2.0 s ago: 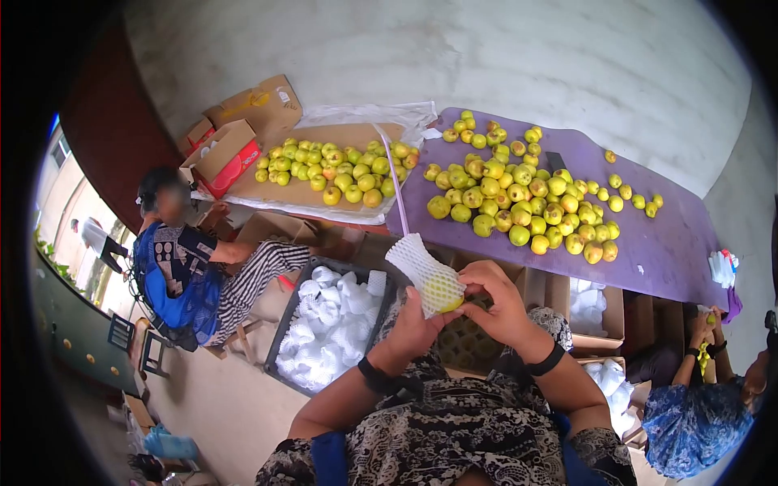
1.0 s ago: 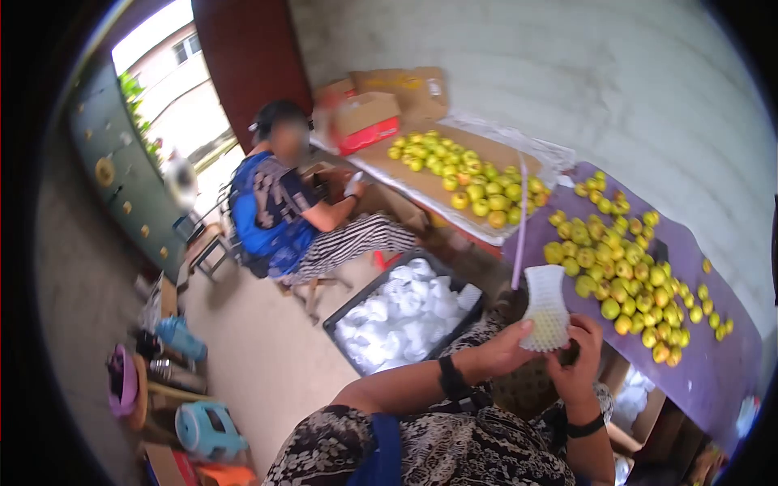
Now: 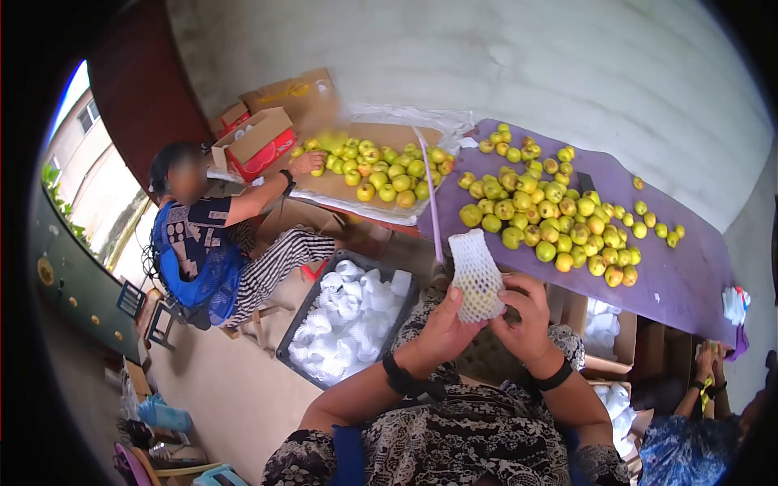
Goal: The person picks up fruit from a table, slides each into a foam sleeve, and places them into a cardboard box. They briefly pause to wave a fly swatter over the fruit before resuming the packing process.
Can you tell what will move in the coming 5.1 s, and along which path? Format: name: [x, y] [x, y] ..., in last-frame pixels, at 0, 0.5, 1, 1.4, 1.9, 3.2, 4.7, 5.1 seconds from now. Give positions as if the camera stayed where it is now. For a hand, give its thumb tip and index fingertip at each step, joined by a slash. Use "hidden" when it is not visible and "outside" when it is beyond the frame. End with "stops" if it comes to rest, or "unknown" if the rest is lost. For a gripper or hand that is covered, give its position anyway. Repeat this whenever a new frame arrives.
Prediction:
white foam net sleeve: [475, 277] [486, 282] [487, 293] [490, 298] [487, 300] [477, 309] stops
left hand: [457, 288]/[487, 269] [461, 294]/[499, 281] [488, 331]/[476, 282] [483, 336]/[474, 281] [480, 335]/[478, 280] [481, 335]/[473, 280] stops
right hand: [497, 309]/[500, 291] [499, 315]/[507, 292] [541, 286]/[539, 278] [536, 280]/[529, 273] [526, 303]/[516, 287] [526, 344]/[517, 301] [502, 338]/[496, 289] [493, 337]/[498, 272]

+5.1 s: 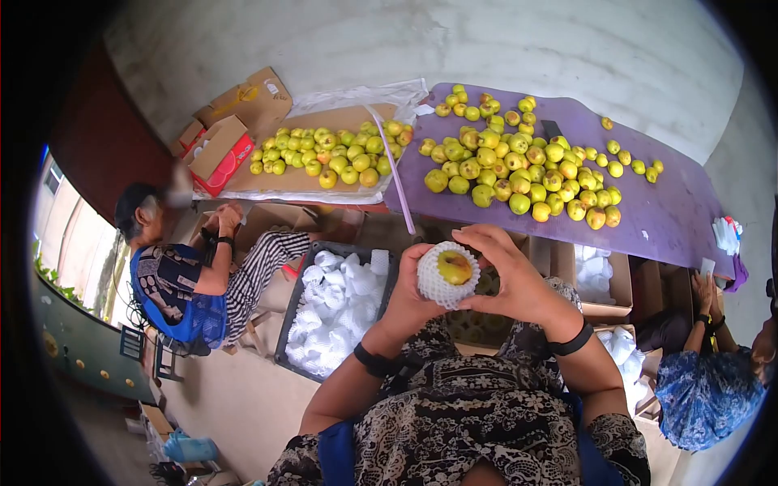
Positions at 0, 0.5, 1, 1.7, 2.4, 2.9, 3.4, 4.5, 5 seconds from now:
yellow-green apple: [452, 270] [463, 281] [471, 267] [472, 266] [479, 271] [489, 324] [490, 343] [493, 330] [493, 337]
white foam net sleeve: [444, 279] [455, 283] [469, 268] [465, 265] [474, 272] [488, 325] [488, 344] [491, 331] [493, 339]
left hand: [462, 303]/[436, 248] [458, 307]/[439, 240] [468, 313]/[447, 238] [457, 278]/[453, 246] [459, 273]/[458, 270] [437, 284]/[445, 268] [433, 276]/[439, 264] [433, 276]/[439, 265] [460, 285]/[464, 283]
right hand: [468, 306]/[458, 236] [472, 307]/[453, 256] [480, 287]/[471, 244] [493, 268]/[475, 231] [487, 285]/[470, 274] [492, 329]/[491, 326] [488, 349]/[493, 344] [489, 329]/[491, 330] [494, 275]/[494, 279]

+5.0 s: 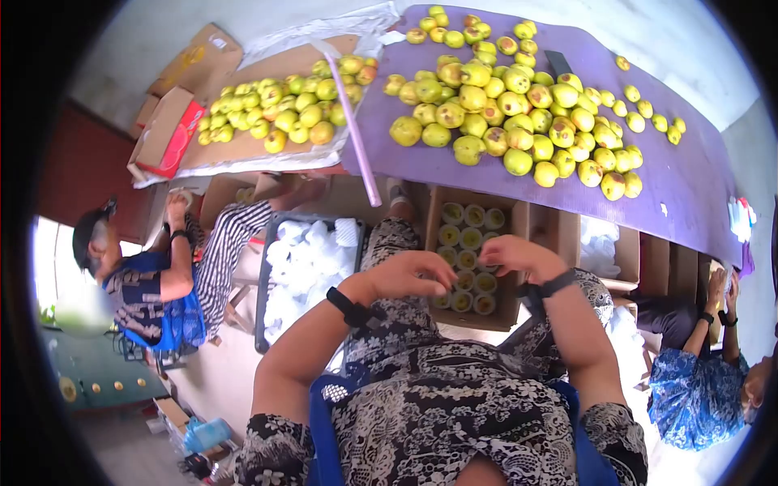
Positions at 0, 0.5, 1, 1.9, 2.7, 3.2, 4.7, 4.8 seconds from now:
left hand: [434, 300]/[441, 292] outside outside outside [317, 473]/[323, 454] [338, 276]/[337, 269] [391, 361]/[372, 329] [392, 370]/[380, 330]
right hand: [483, 261]/[483, 263] [582, 259]/[566, 252] [591, 261]/[580, 248] [580, 258]/[575, 247] [581, 260]/[577, 249] [579, 263]/[575, 253] [418, 356]/[421, 346] [420, 358]/[422, 350]

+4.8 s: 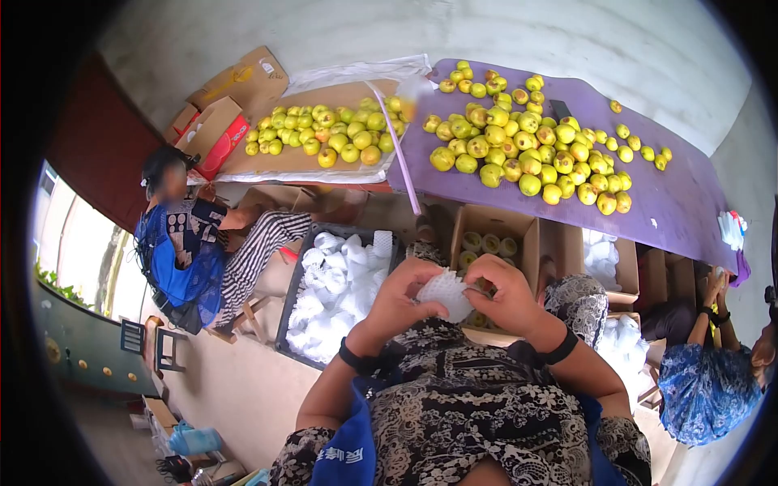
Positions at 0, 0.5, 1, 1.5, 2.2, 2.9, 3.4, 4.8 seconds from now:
white foam net sleeve: [446, 296] [443, 324] [441, 328] [444, 331] [471, 348] [467, 313] [466, 284] [457, 287]
left hand: [444, 312]/[440, 270] [425, 334]/[428, 307] [437, 335]/[421, 317] [442, 334]/[415, 322] [449, 346]/[456, 329] [457, 292]/[455, 272] [442, 292]/[436, 274] [455, 286]/[455, 249]
right hand: [470, 295]/[473, 284] [464, 312]/[453, 288] [459, 324]/[444, 301] [468, 326]/[456, 308] [476, 320]/[472, 313] [481, 314]/[470, 280] [491, 270]/[493, 263] [479, 269]/[475, 257]

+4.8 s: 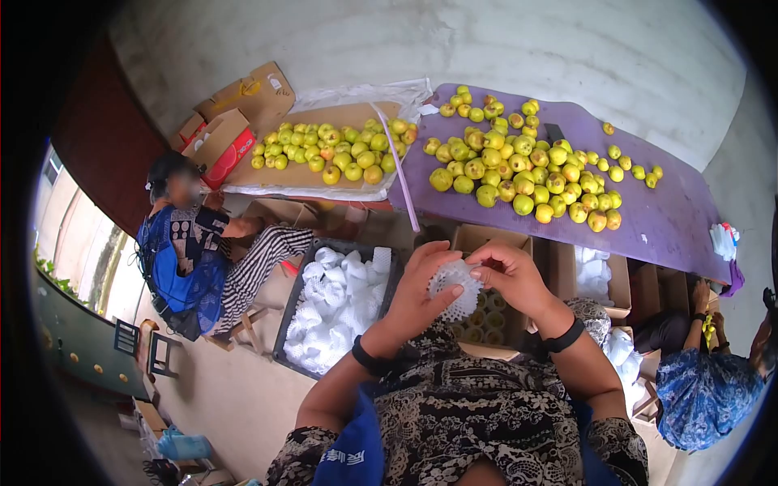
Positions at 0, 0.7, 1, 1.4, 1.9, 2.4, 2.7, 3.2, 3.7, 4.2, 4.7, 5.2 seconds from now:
white foam net sleeve: [455, 289] [462, 282] [455, 271] [470, 278] [465, 278] [478, 298] [481, 318] [476, 367] [535, 299] [543, 320] [529, 273] [520, 263]
left hand: [453, 288]/[453, 254] [444, 278]/[447, 260] [454, 284]/[451, 263] [443, 293]/[441, 244] [467, 298]/[472, 256] [483, 321]/[492, 317] [482, 340]/[490, 334] [500, 332]/[508, 328] [527, 328]/[538, 308] [519, 324]/[524, 319] [505, 291]/[507, 274] [491, 276]/[499, 257]
right hand: [475, 274]/[471, 263] [475, 264]/[472, 251] [471, 285]/[472, 260] [486, 263]/[486, 252] [479, 258]/[476, 248] [467, 308]/[453, 284] [472, 322]/[465, 323] [468, 363]/[469, 355] [523, 302]/[511, 323] [546, 315]/[534, 319] [550, 263]/[552, 245] [547, 266]/[560, 249]

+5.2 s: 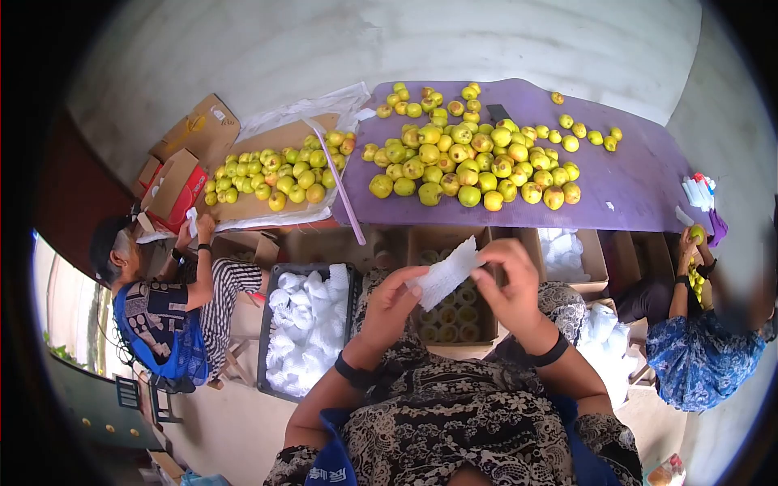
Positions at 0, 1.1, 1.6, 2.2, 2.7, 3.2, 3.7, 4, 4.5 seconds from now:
white foam net sleeve: [446, 275] [426, 300] [390, 309] [386, 302] [389, 292] [404, 306] [385, 299] [387, 275] [381, 269]
large blemished yellow apple: [381, 186] [381, 186] [381, 186] [372, 187] [426, 218] [391, 282] [410, 297] [412, 287] [410, 285]
left hand: [419, 292]/[426, 269] [418, 302]/[417, 287] [379, 304]/[379, 301] [373, 298]/[373, 296] [381, 288]/[379, 284] [388, 285]/[384, 279] [387, 279]/[387, 285] [388, 279]/[382, 277] [387, 289]/[384, 286]
right hand: [476, 274]/[486, 254] [436, 299]/[435, 287] [398, 215]/[393, 202] [376, 193]/[370, 174] [443, 215]/[417, 206] [400, 297]/[390, 262] [415, 313]/[402, 279] [409, 306]/[406, 264] [415, 304]/[411, 264]

